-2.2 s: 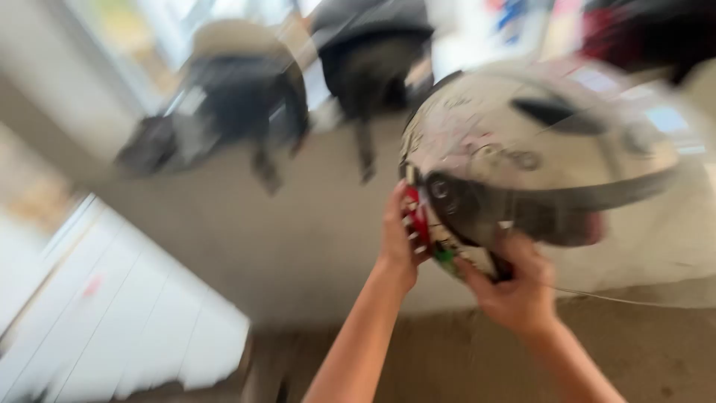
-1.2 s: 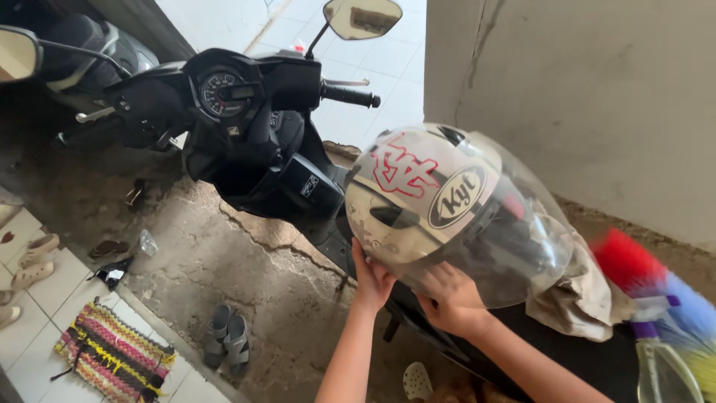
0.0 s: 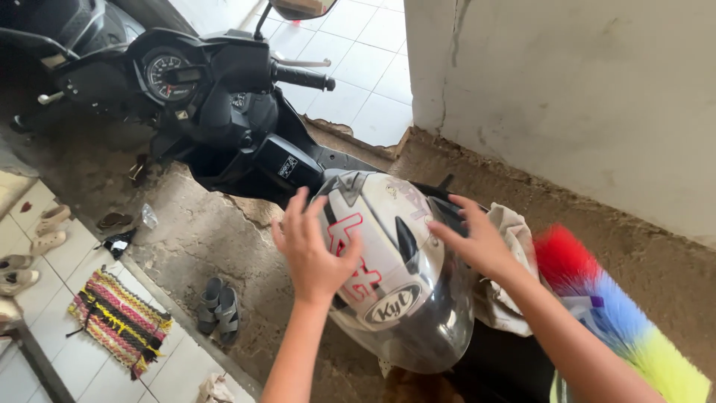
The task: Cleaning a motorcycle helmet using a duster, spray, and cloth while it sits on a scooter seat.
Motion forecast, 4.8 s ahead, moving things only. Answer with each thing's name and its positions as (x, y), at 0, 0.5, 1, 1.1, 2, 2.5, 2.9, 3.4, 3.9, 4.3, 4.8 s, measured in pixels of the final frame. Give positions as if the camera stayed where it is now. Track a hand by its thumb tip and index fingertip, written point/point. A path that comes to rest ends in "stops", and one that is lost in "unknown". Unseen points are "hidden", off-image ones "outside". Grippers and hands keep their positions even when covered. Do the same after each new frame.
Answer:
white motorcycle helmet with visor: (394, 266) (385, 253) (382, 240) (381, 239) (371, 232) (376, 233) (371, 223) (373, 233) (371, 268) (381, 290) (381, 290)
red, blue and yellow duster: (615, 319) (615, 319) (615, 319) (615, 319) (615, 319) (615, 319) (615, 319) (615, 319) (615, 319) (598, 307) (588, 195)
left hand: (355, 228)/(315, 197) (411, 217)/(406, 206) (413, 207)/(411, 201) (412, 206)/(411, 202) (402, 199)/(402, 195) (403, 206)/(403, 201) (402, 213)/(403, 209) (411, 209)/(404, 208) (423, 239)/(411, 205) (563, 373)/(577, 344) (496, 325)/(502, 317)
right hand: (432, 227)/(456, 197) (438, 236)/(440, 212) (454, 233)/(449, 210) (454, 233)/(449, 210) (448, 226)/(442, 206) (444, 234)/(438, 212) (498, 143)/(464, 149) (470, 185)/(472, 165) (671, 353)/(670, 318) (676, 392)/(687, 370) (648, 308)/(647, 297)

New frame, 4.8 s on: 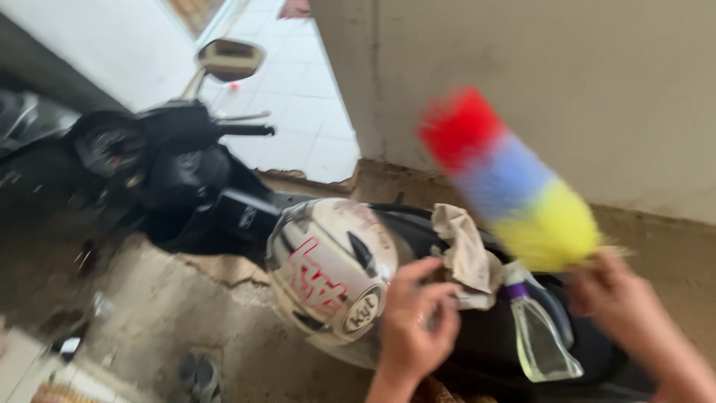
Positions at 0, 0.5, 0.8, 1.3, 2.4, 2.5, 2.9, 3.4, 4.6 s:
white motorcycle helmet with visor: (341, 280) (341, 280) (349, 284) (374, 278) (329, 243) (332, 238) (330, 234) (354, 255) (358, 272)
red, blue and yellow duster: (509, 185) (386, 164) (355, 182) (333, 196) (376, 189) (300, 262) (401, 202) (365, 175) (312, 214)
left hand: (448, 299)/(450, 289) (345, 313)/(336, 301) (307, 321)/(289, 312) (340, 328)/(378, 329) (304, 285)/(324, 283) (307, 278)/(324, 278) (303, 269)/(330, 273) (314, 269)/(342, 287) (354, 268)/(364, 277)
right hand: (578, 273)/(578, 266) (450, 211)/(455, 203) (424, 228)/(422, 218) (420, 245)/(439, 246) (454, 297)/(465, 300) (408, 334)/(416, 322) (462, 256)/(469, 252) (469, 229)/(485, 219) (425, 245)/(431, 235)

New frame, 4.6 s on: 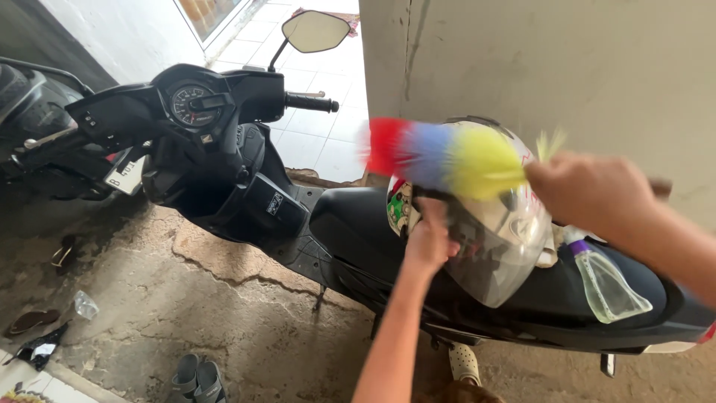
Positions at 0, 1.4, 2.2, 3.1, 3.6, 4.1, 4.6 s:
white motorcycle helmet with visor: (472, 210) (459, 202) (412, 222) (401, 234) (435, 246) (434, 245) (407, 241)
red, blue and yellow duster: (439, 154) (498, 99) (384, 85) (476, 176) (427, 161) (471, 172) (460, 175)
left hand: (460, 212)/(444, 235) (410, 198)/(428, 227) (386, 255)/(364, 273) (426, 230)/(353, 204) (434, 271)/(355, 237) (416, 267)/(348, 237) (373, 251)/(328, 232)
right hand: (539, 183)/(544, 175) (578, 172)/(576, 170) (447, 134)/(444, 139) (503, 249)/(506, 259) (521, 180)/(514, 182) (527, 203)/(530, 206) (501, 206)/(506, 215)

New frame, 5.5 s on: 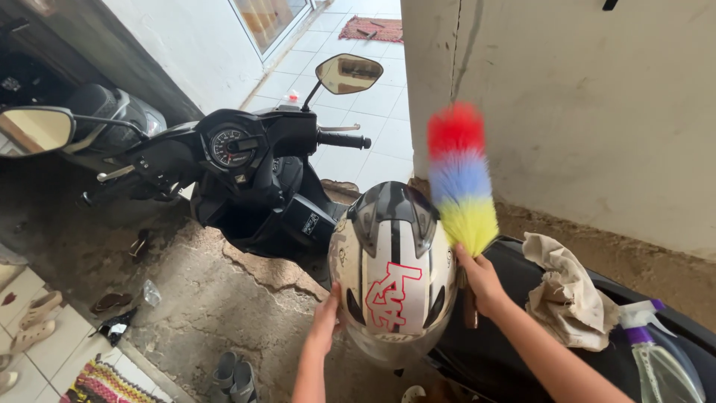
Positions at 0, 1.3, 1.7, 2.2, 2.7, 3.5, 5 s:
white motorcycle helmet with visor: (393, 272) (443, 280) (446, 315) (456, 312) (443, 300) (436, 274) (474, 266)
red, blue and yellow duster: (461, 181) (534, 210) (436, 236) (418, 224) (434, 224) (525, 192) (535, 178)
left hand: (336, 286)/(345, 291) (451, 223)/(410, 194) (442, 269)/(393, 240) (458, 280)/(410, 243) (398, 229)/(378, 216) (389, 191)/(371, 191) (413, 162)/(399, 162)
right hand: (463, 246)/(455, 257) (495, 306)/(523, 291) (526, 288)/(522, 283) (503, 262)/(505, 261) (504, 298)/(510, 320) (539, 268)/(537, 296) (568, 223)/(571, 232)

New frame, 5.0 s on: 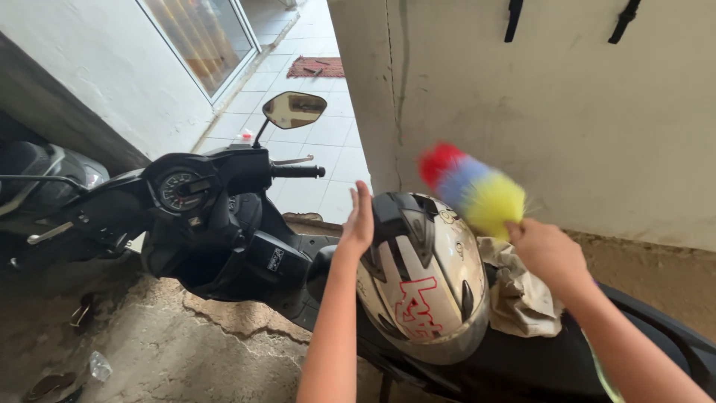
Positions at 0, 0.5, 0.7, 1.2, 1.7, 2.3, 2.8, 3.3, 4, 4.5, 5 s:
red, blue and yellow duster: (472, 187) (446, 151) (416, 180) (354, 231) (365, 222) (321, 268) (374, 173) (406, 187) (546, 149) (670, 292) (637, 321)
clear spray bottle with purple nozzle: (602, 369) (602, 369) (602, 369) (602, 369) (602, 369) (602, 369) (602, 369) (602, 369) (602, 369) (602, 369) (697, 363)
left hand: (360, 185)/(350, 188) (352, 188)/(356, 185) (326, 193)/(341, 188) (327, 235)/(317, 221) (319, 239)/(329, 228) (291, 254)/(287, 242) (324, 247)/(312, 232) (351, 225)/(334, 213) (506, 244)/(468, 188) outside/(653, 367) outside/(655, 382)
right hand: (506, 224)/(511, 232) (481, 220)/(492, 227) (456, 263)/(469, 260) (406, 300)/(413, 292) (410, 294)/(414, 284) (379, 321)/(386, 308) (421, 256)/(435, 252) (447, 257)/(456, 250) (600, 262)/(588, 283) (683, 386)/(688, 384) outside/(685, 402)

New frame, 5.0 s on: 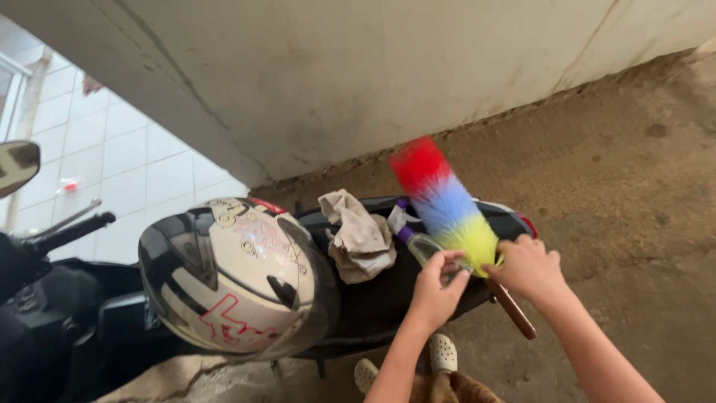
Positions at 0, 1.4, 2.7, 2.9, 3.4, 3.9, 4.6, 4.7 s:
red, blue and yellow duster: (444, 207) (461, 194) stops
clear spray bottle with purple nozzle: (431, 252) (420, 278) (319, 320) (322, 324) (315, 361) (353, 363) (416, 308) (411, 303)
left hand: (466, 273)/(462, 255) (321, 316)/(311, 300) (201, 344)/(201, 333) (198, 346)/(197, 334) (187, 355)/(185, 344) (196, 348)/(195, 337) (268, 310)/(264, 297) (274, 307)/(270, 295)
right hand: (484, 270)/(500, 251) (422, 277)/(389, 246) (283, 285)/(289, 284) (284, 295)/(292, 289) (281, 344)/(288, 336) (317, 350)/(332, 343) (380, 281)/(382, 269) (373, 277)/(375, 269)

